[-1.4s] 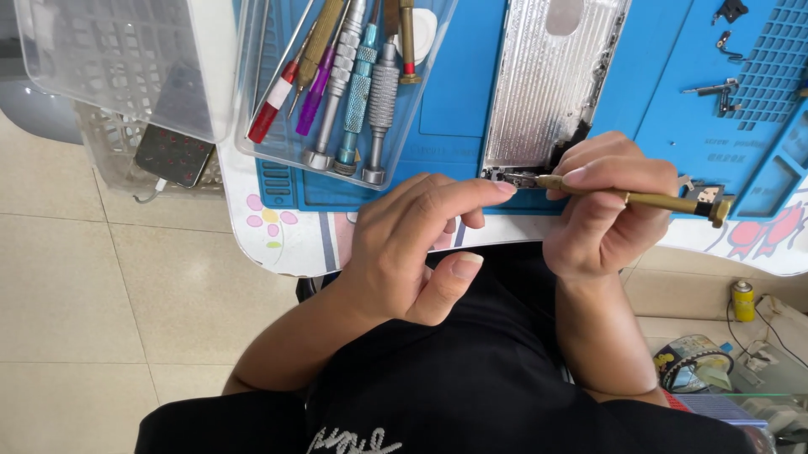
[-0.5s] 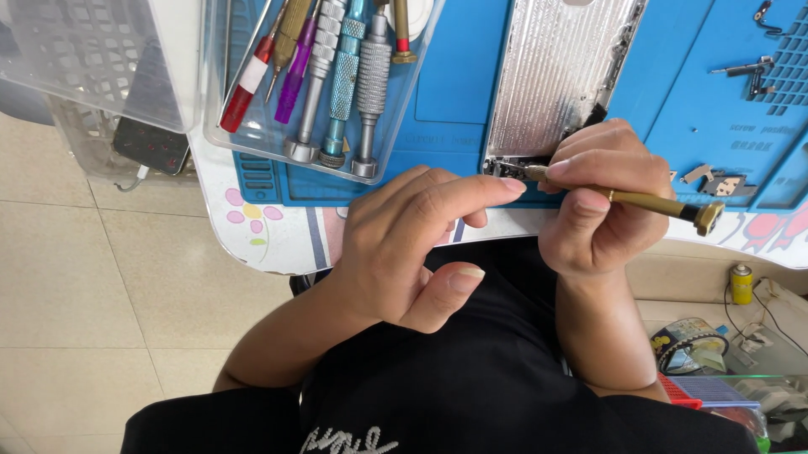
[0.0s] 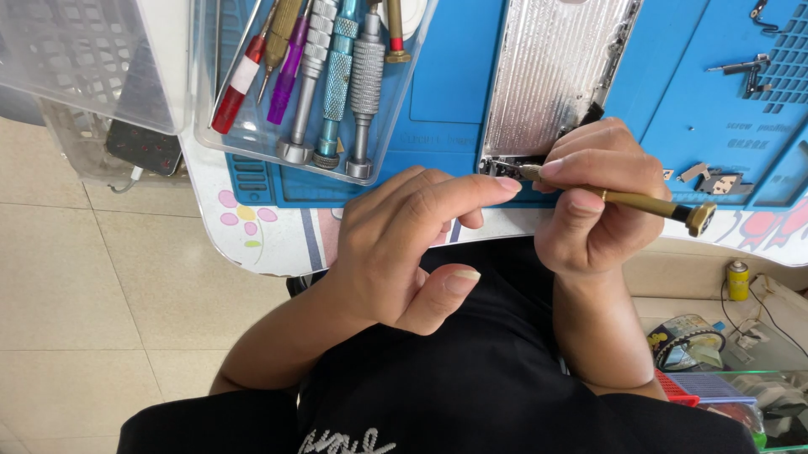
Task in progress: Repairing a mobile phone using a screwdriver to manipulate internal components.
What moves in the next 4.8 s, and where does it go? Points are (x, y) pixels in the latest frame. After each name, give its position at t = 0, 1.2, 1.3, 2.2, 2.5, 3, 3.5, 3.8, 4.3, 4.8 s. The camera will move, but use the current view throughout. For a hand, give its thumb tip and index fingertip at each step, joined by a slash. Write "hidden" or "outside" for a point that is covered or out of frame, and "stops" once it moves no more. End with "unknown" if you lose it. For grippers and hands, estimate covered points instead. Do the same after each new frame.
gold screwdriver with black band: (606, 194) (563, 222) (554, 225) (532, 208) (532, 219) (598, 222) (657, 225) (689, 226) (759, 211) (754, 215)
silver phone back housing: (555, 55) (568, 56) (568, 61) (567, 59) (570, 54) (577, 47) (567, 50) (565, 46) (546, 43) (537, 43)
left hand: (477, 272)/(495, 183) (476, 268)/(495, 192) (469, 275)/(494, 194) (463, 264)/(481, 183) (470, 258)/(486, 180) (482, 254)/(497, 182) (495, 230)/(507, 198) (509, 212)/(518, 191) (529, 209)/(542, 184) (526, 190)/(530, 182)
right hand: (573, 202)/(566, 166) (516, 188)/(527, 176) (513, 196)/(530, 187) (507, 221)/(550, 204) (512, 224)/(543, 200) (515, 227)/(524, 215) (538, 242)/(544, 223) (663, 211)/(689, 200) (765, 199)/(766, 192) (752, 210)/(759, 196)

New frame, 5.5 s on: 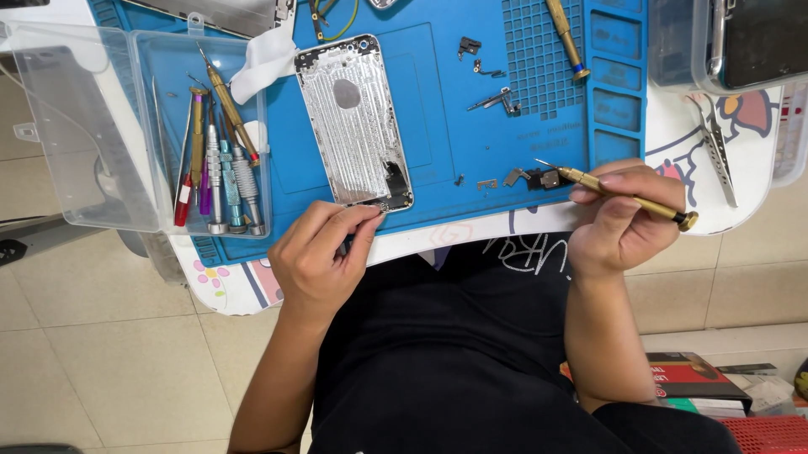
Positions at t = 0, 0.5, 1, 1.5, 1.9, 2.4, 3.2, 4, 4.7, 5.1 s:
gold screwdriver with black band: (619, 192) (596, 180) (589, 195) (575, 178) (574, 174) (595, 175) (602, 178) (623, 139) (618, 124) (629, 123)
left hand: (378, 213)/(370, 208) (379, 218)/(365, 199) (367, 215)/(359, 195) (359, 216)/(354, 194) (355, 218)/(353, 192) (354, 218)/(354, 195) (354, 224)/(358, 203) stops
right hand: (624, 206)/(618, 179) (592, 196)/(590, 173) (591, 213)/(572, 175) (576, 175)/(579, 155) (567, 171)/(567, 156) (599, 188)/(600, 165) (606, 187)/(612, 163) (611, 167)/(617, 145) (608, 158)/(608, 145) (613, 127)/(629, 102)

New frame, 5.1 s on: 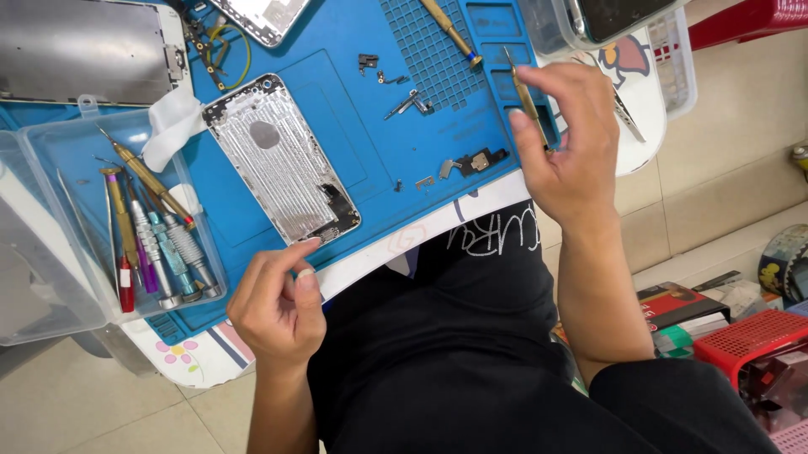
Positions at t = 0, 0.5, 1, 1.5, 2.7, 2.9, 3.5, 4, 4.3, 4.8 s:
gold screwdriver with blue band: (446, 23) (438, 16) (502, 58) (507, 180) (477, 202) (476, 200) (397, 247) (390, 243) (391, 235) (394, 236)
left hand: (307, 261)/(307, 239) (318, 264)/(317, 243) (315, 262)/(314, 242) (315, 252)/(313, 236) (319, 300)/(326, 285) (321, 302)/(326, 289) (354, 276)/(322, 254) (341, 262)/(307, 233) (335, 252)/(311, 236) (332, 251)/(319, 245)
right hand: (521, 109)/(526, 84) (455, 67)/(460, 21) (538, 98)/(512, 88) (555, 213)/(544, 181) (486, 193)/(481, 188) (485, 188)/(477, 186) (448, 242)/(428, 221) (444, 244)/(423, 214) (452, 235)/(424, 209) (444, 237)/(423, 209)

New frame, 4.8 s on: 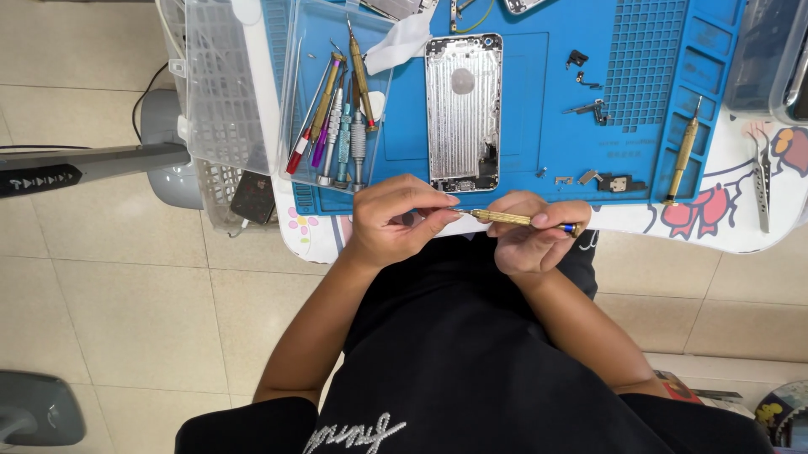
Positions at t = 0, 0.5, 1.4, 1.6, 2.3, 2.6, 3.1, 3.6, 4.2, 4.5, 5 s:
gold screwdriver with blue band: (519, 219) (528, 216) (525, 214) (525, 213) (522, 212) (521, 210) (522, 208) (546, 212) (543, 214) (542, 216) (552, 199)
silver phone back housing: (463, 113) (463, 113) (463, 113) (463, 113) (463, 113) (463, 113) (463, 113) (463, 113) (462, 121) (458, 129) (453, 125)
left hand: (456, 209)/(452, 199) (457, 208)/(449, 196) (456, 214)/(455, 196) (456, 213)/(456, 196) (458, 212)/(457, 193) (459, 212)/(458, 193) (459, 212)/(452, 186) (453, 219)/(464, 175) (458, 213)/(458, 164) stops
right hand: (559, 239)/(541, 210) (576, 237)/(552, 211) (566, 230)/(547, 206) (568, 230)/(547, 207) (541, 226)/(529, 199) (527, 215)/(516, 199) (531, 217)/(518, 198) (559, 225)/(545, 204) (561, 226)/(543, 205) (557, 227)/(542, 206) (567, 208)/(549, 190)

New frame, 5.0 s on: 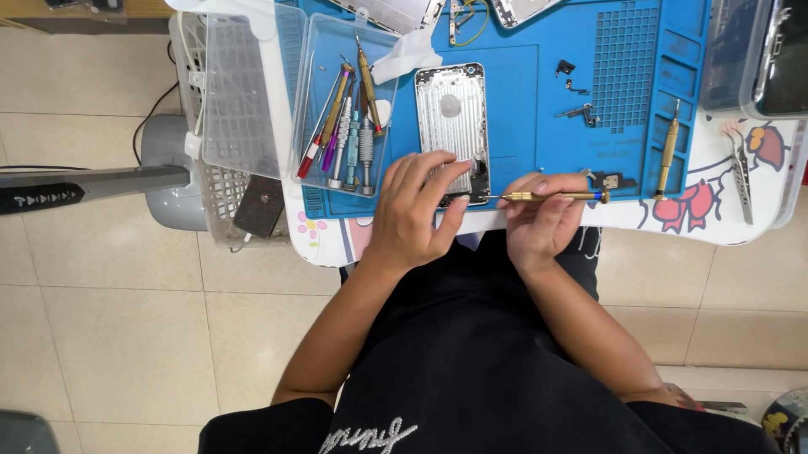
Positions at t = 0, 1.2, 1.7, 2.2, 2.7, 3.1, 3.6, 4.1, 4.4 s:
gold screwdriver with blue band: (547, 195) (464, 57) (446, 67) (443, 67) (444, 66) (444, 64) (439, 70) (439, 67) hidden
left hand: (465, 199)/(464, 163) (468, 196)/(452, 148) (468, 193)/(453, 147) (468, 192)/(454, 146) (468, 192)/(454, 145) (470, 191)/(456, 148) (470, 196)/(459, 151) stops
right hand: (561, 203)/(543, 188) (460, 54)/(460, 59) (457, 51)/(457, 61) (454, 56)/(454, 59) (452, 58)/(453, 65) (425, 70)/(433, 73) (428, 82)/(429, 72) (426, 78)/(439, 55) (422, 81)/(443, 61)

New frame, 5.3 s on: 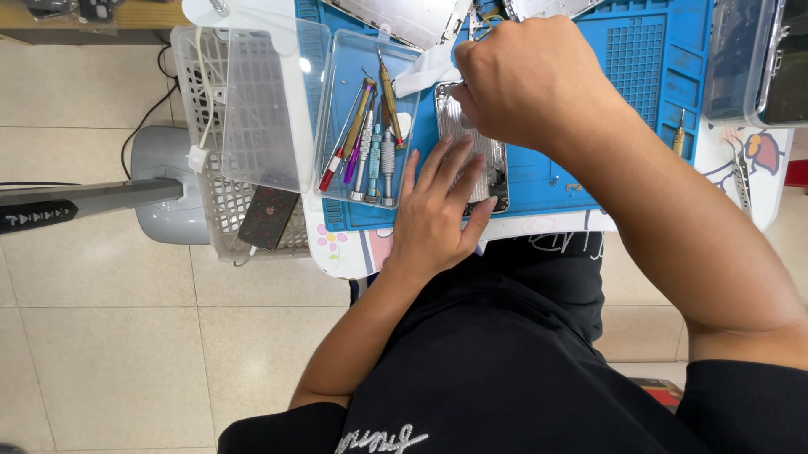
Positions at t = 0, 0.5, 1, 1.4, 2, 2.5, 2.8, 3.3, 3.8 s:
gold screwdriver with blue band: hidden hidden hidden (496, 63) (690, 114) (647, 101) (663, 95) stops
left hand: (491, 202)/(480, 159) (491, 203)/(479, 159) (490, 202)/(478, 159) (490, 203)/(481, 159) (487, 202)/(484, 165) (487, 197)/(485, 163) (489, 194)/(488, 160) (509, 244)/(464, 248) (493, 233)/(481, 232)
right hand: (461, 95)/(488, 70) (461, 94)/(488, 71) (474, 86)/(479, 70) (490, 72)/(507, 55) (677, 118)/(675, 99) (635, 122)/(634, 113) (681, 154)/(686, 126) (647, 221)/(643, 218) (622, 221)/(620, 215)

